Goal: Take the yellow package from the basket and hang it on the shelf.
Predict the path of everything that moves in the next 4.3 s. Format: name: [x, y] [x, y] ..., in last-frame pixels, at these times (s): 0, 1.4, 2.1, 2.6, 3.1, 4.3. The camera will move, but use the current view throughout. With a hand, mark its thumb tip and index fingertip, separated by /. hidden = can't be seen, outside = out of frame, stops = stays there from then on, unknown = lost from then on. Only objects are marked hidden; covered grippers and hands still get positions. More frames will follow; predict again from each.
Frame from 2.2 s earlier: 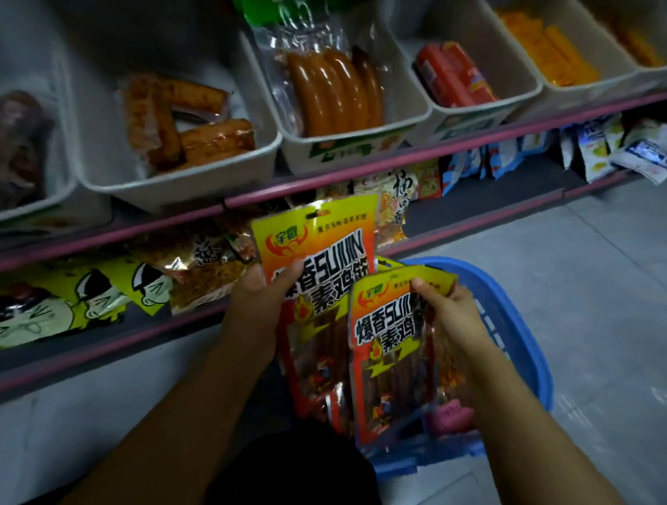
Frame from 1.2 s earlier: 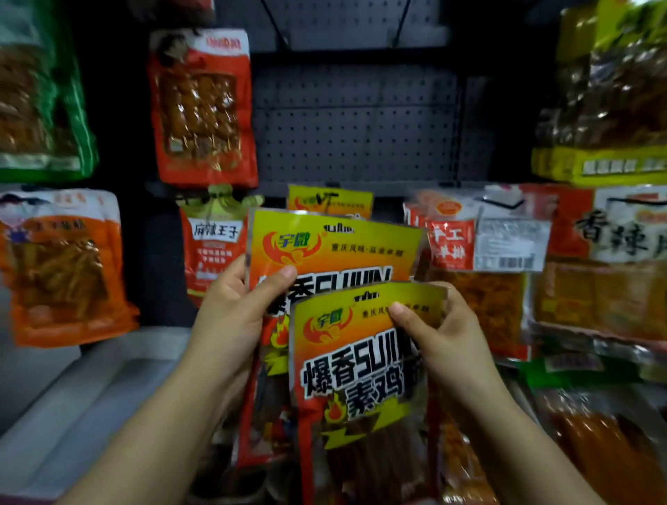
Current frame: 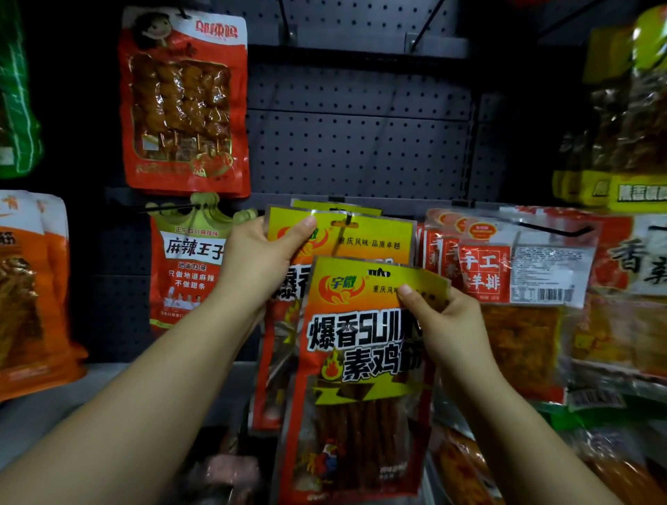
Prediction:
yellow snack package: [313, 312] [327, 229] hidden hidden hidden hidden
yellow snack package: [360, 380] [350, 339] [341, 331] [339, 304] [333, 288] [332, 281]
left hand: [312, 216]/[314, 226] [326, 253]/[315, 237] [304, 209]/[309, 216] [294, 250]/[288, 247] [295, 237]/[280, 221] [290, 395]/[274, 380]
right hand: [400, 286]/[396, 290] [384, 258]/[384, 258] [389, 213]/[380, 241] [387, 257]/[381, 264] [375, 247]/[377, 262] [379, 390]/[401, 371]

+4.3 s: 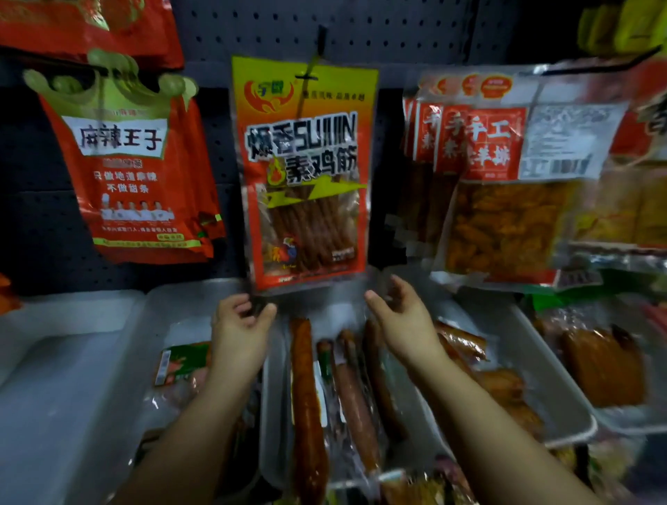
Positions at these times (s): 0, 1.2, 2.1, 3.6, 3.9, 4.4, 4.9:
yellow snack package: hidden outside outside [441, 319] [316, 166] [293, 177] [290, 175]
yellow snack package: hidden outside outside [532, 403] [412, 299] [394, 281] [374, 256]
left hand: [271, 304]/[252, 292] outside outside [320, 123]/[334, 148] [254, 8]/[281, 17] [251, 60]/[269, 86] [265, 88]/[266, 96]
right hand: [367, 290]/[389, 270] outside outside [566, 170]/[511, 190] [441, 99]/[438, 133] [408, 107]/[407, 139] [381, 117]/[384, 152]

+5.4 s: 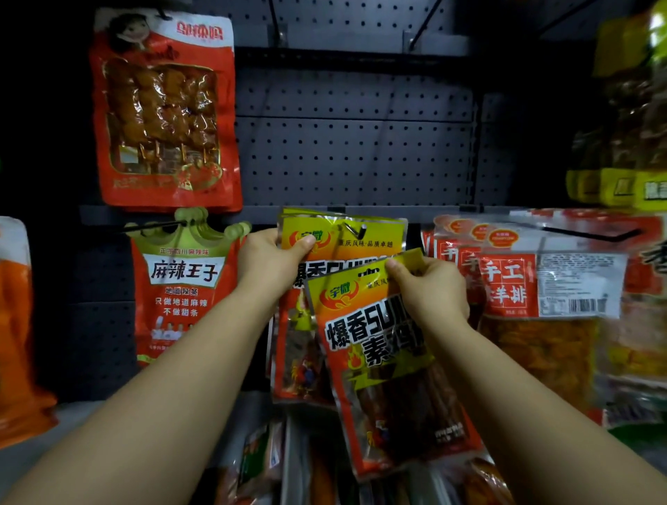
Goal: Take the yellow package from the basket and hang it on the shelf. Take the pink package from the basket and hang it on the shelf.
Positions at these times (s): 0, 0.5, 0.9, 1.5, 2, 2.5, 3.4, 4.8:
yellow snack package: [328, 307] [348, 223] [348, 223] [348, 223] hidden hidden hidden hidden
yellow snack package: [388, 362] [391, 392] [371, 386] [356, 368] [338, 315] [340, 306] hidden hidden
left hand: [313, 233]/[310, 240] [323, 264]/[294, 230] [328, 261]/[327, 268] [323, 241]/[322, 246] [294, 254]/[292, 266] [287, 338]/[283, 336] outside outside
right hand: [390, 251]/[392, 274] [412, 281]/[413, 287] [434, 254]/[427, 259] [400, 240]/[399, 251] [391, 251]/[394, 268] [380, 324]/[388, 330] outside outside

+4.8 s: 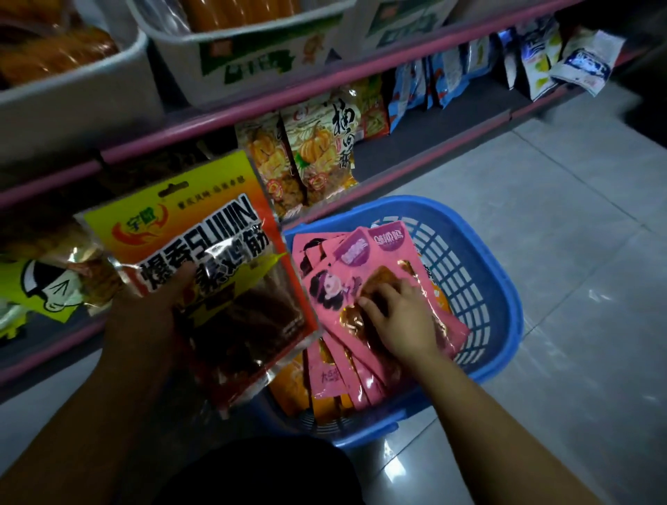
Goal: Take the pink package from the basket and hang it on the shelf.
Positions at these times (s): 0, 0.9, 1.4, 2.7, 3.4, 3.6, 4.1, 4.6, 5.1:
yellow snack package: [208, 281] outside hidden hidden hidden hidden hidden hidden hidden
pink snack package: [401, 297] [279, 183] hidden hidden hidden hidden hidden hidden hidden
left hand: [188, 273]/[184, 270] outside unknown
right hand: [360, 296]/[371, 289] [307, 109]/[321, 130] unknown

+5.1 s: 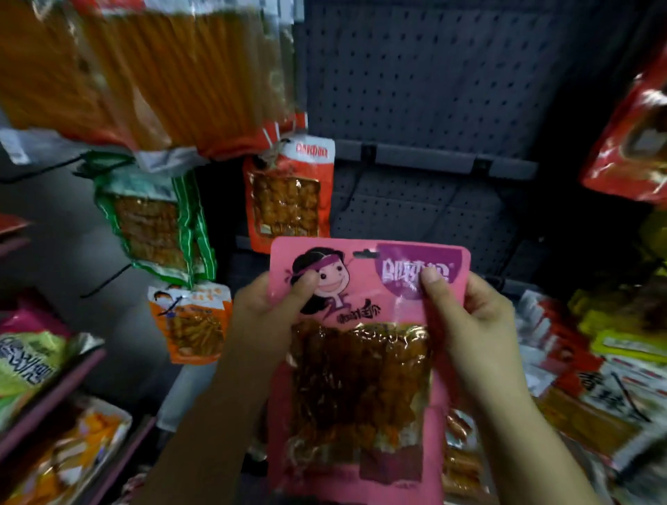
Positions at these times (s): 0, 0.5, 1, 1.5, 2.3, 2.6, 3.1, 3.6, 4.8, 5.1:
pink snack package: [363, 375] [327, 300] [334, 285] [351, 231] [358, 213] [364, 192] stops
pink snack package: hidden hidden hidden hidden hidden hidden outside outside outside [487, 392]
pink snack package: hidden hidden hidden hidden hidden hidden outside outside outside [568, 482]
left hand: [314, 276]/[326, 273] [293, 217]/[302, 211] [307, 225]/[314, 221] [330, 192]/[330, 192] [326, 190]/[312, 178] [409, 300]/[409, 295] outside outside [500, 491]/[512, 486] [430, 348]/[435, 328]
right hand: [425, 270]/[411, 269] [386, 217]/[373, 229] [389, 225]/[377, 240] [395, 193]/[388, 205] [404, 200]/[417, 200] [461, 327]/[454, 325] outside outside outside [645, 453]/[648, 466]

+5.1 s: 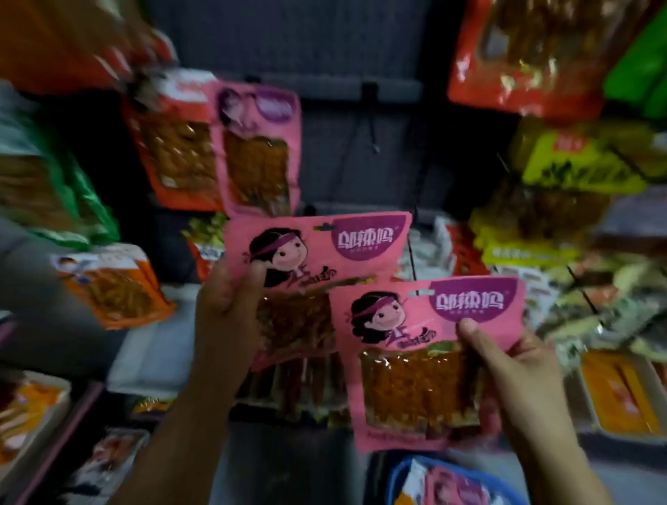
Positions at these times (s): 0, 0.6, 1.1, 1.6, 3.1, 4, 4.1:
pink snack package: [313, 292] [208, 170] [194, 182] [201, 199] [237, 138] [187, 106] [187, 106]
pink snack package: [422, 364] [269, 264] [256, 265] [259, 277] [269, 238] [219, 238] [221, 240]
left hand: [262, 259]/[270, 242] [162, 145]/[168, 132] [149, 151]/[155, 146] [158, 167]/[164, 160] [198, 139]/[198, 138] [156, 149]/[163, 147] [157, 156]/[169, 152]
right hand: [464, 327]/[464, 336] [269, 205]/[269, 203] [253, 206]/[254, 203] [259, 221]/[260, 220] [265, 181]/[272, 181] [227, 131]/[226, 145] [228, 135]/[227, 147]

